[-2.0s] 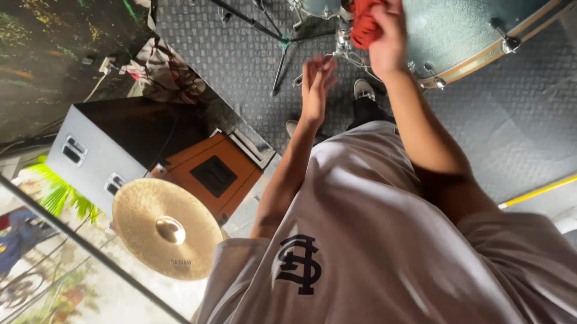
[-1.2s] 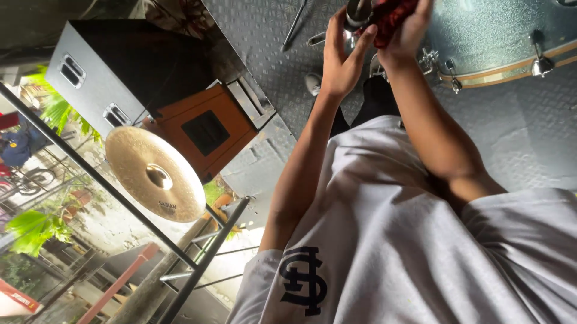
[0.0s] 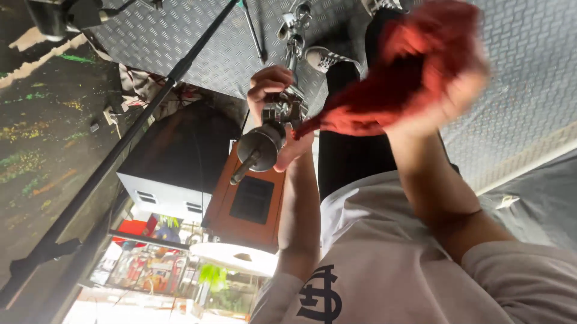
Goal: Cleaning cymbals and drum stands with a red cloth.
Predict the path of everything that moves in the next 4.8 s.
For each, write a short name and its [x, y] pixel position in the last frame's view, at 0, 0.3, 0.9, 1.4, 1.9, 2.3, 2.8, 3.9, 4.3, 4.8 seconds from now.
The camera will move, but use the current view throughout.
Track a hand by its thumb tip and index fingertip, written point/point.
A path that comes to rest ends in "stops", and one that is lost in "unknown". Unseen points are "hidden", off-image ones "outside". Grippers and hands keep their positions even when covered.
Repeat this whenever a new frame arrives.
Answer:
red cloth: [410, 72] [458, 98] [311, 73] [295, 77] [295, 28] [278, 25] [313, 7] [301, 18] [313, 41] [329, 111]
left hand: [279, 165]/[284, 91] [298, 119]/[281, 93] [283, 84]/[253, 82] [273, 70]/[279, 50] [280, 49]/[295, 32] [281, 52]/[292, 30] [284, 47]/[298, 44] [273, 25]/[276, 20] [278, 36]/[275, 26] [320, 120]/[331, 102]
right hand: [434, 37]/[412, 25] [540, 98]/[490, 27] [327, 50]/[304, 59] [293, 37]/[285, 50] [299, 2]/[280, 11] [279, 38]/[276, 15] [308, 13]/[294, 11] [298, 0]/[296, 7] [307, 28]/[300, 37] [350, 108]/[330, 113]

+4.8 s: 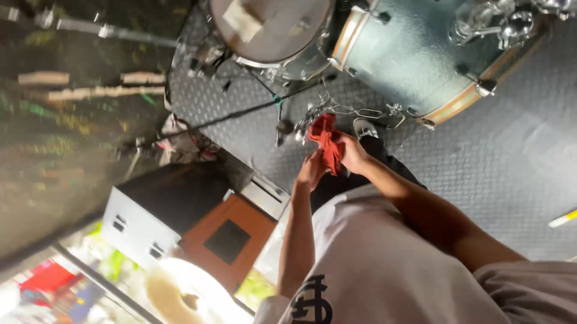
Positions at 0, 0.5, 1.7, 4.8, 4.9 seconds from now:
red cloth: [325, 140] [262, 226] [177, 304] [404, 281] [420, 284]
large brass Sabian cymbal: [189, 300] [189, 300] [189, 300] [260, 244] [266, 248]
left hand: [319, 144]/[327, 140] [247, 242]/[259, 243] outside [127, 273]/[151, 248] [122, 285]/[149, 257]
right hand: [337, 137]/[326, 137] [270, 209]/[262, 216] [175, 309]/[173, 307] [382, 247]/[372, 225] [389, 250]/[379, 228]

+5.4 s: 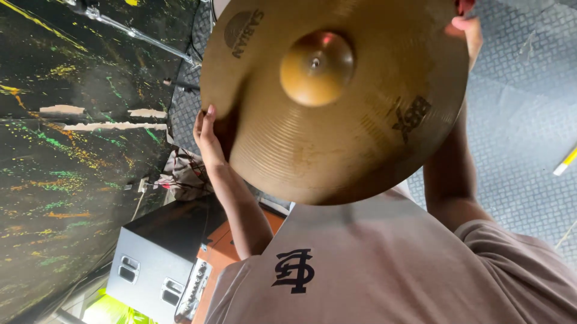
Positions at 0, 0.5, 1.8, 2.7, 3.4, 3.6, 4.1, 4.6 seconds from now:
red cloth: [464, 7] outside [428, 2] [241, 125] [112, 154] [86, 157] [92, 141] [28, 156]
large brass Sabian cymbal: [316, 66] [304, 50] [305, 63] [314, 57] stops
left hand: [210, 112]/[211, 104] [219, 101]/[219, 96] [237, 103]/[225, 98] [138, 120]/[146, 117] [96, 159]/[107, 154] [95, 163]/[108, 148] [151, 143]/[144, 135] [155, 146]/[159, 133]
right hand: [469, 19]/[460, 9] outside [415, 12]/[423, 5] [237, 118]/[240, 112] [119, 165]/[107, 147] [93, 172]/[81, 153] [97, 154]/[105, 153] [27, 165]/[35, 162]

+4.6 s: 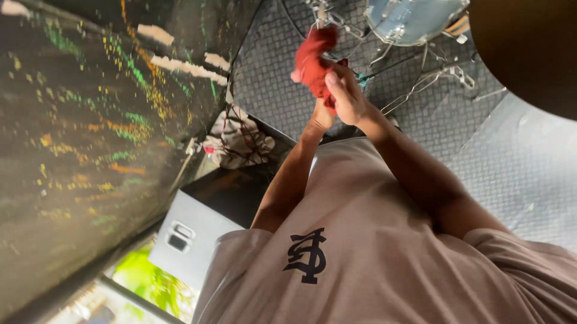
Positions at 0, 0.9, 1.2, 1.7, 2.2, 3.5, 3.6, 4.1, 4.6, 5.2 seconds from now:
red cloth: [315, 61] [383, 33] [353, 65] [339, 71] [315, 89] [321, 106] [326, 102] [341, 90] [370, 83] [396, 95]
left hand: [335, 88]/[337, 72] [323, 100]/[329, 78] [308, 93]/[317, 85] [313, 88]/[317, 77] [296, 96]/[302, 99] [295, 99]/[306, 99] [292, 103]/[303, 103] [308, 89]/[315, 92] [378, 67]/[375, 58] [392, 91]/[381, 74]
right hand: [323, 73]/[304, 74] [375, 34]/[387, 2] [345, 90]/[350, 93] [332, 97]/[338, 73] [318, 92]/[318, 92] [332, 101]/[330, 101] [339, 95]/[331, 97] [345, 84]/[338, 88] [373, 75]/[365, 80] [409, 75]/[392, 70]

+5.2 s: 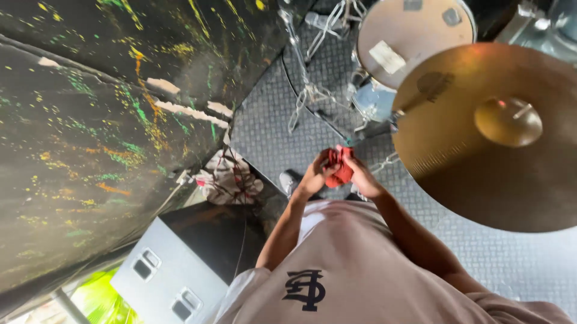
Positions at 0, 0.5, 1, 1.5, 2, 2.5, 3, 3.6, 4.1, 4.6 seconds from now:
red cloth: [339, 167] [245, 149] [282, 69] [296, 43] [277, 19] [290, 31] [284, 46] [297, 59] [300, 73] [290, 83]
left hand: [335, 164]/[331, 148] [238, 151]/[240, 141] [257, 77]/[258, 68] [273, 41]/[285, 22] outside outside/[292, 2] [281, 5]/outside [296, 31]/[292, 38] [295, 23]/[289, 32] [287, 19]/[283, 28]
right hand: [347, 154]/[337, 148] [254, 150]/[249, 135] [312, 69]/[314, 65] [302, 41]/[302, 30] [296, 22]/[287, 5] [293, 15]/[301, 6] [293, 47]/[291, 37] [300, 58]/[295, 51] [305, 75]/[301, 70] [292, 84]/[286, 85]

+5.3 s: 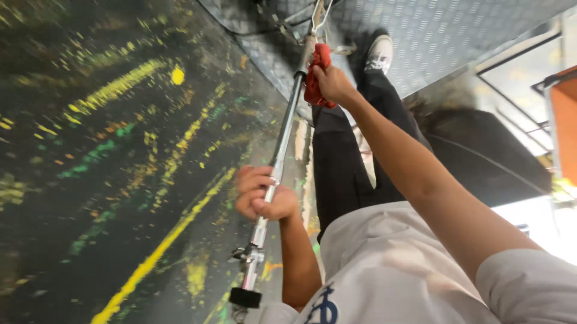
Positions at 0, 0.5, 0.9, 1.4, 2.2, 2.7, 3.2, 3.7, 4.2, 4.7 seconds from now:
red cloth: [316, 76] [311, 88] [320, 78] [277, 98] [243, 169] [266, 125] [245, 167] [234, 182] [281, 127] [298, 104]
left hand: [254, 198]/[257, 191] [257, 157]/[233, 181] [273, 120]/[277, 117] [280, 113]/[282, 104] [274, 146]/[273, 131] [229, 217]/[225, 192] [234, 211]/[223, 190] [236, 208]/[223, 181] [228, 215]/[222, 186] [232, 191]/[239, 153]
right hand: [316, 66]/[324, 77] [315, 86]/[319, 88] [323, 98]/[318, 91] [283, 111]/[279, 100] [249, 179]/[247, 169] [267, 139]/[263, 130] [265, 179]/[259, 172] [249, 186]/[247, 177] [283, 118]/[285, 115] [300, 103]/[302, 91]

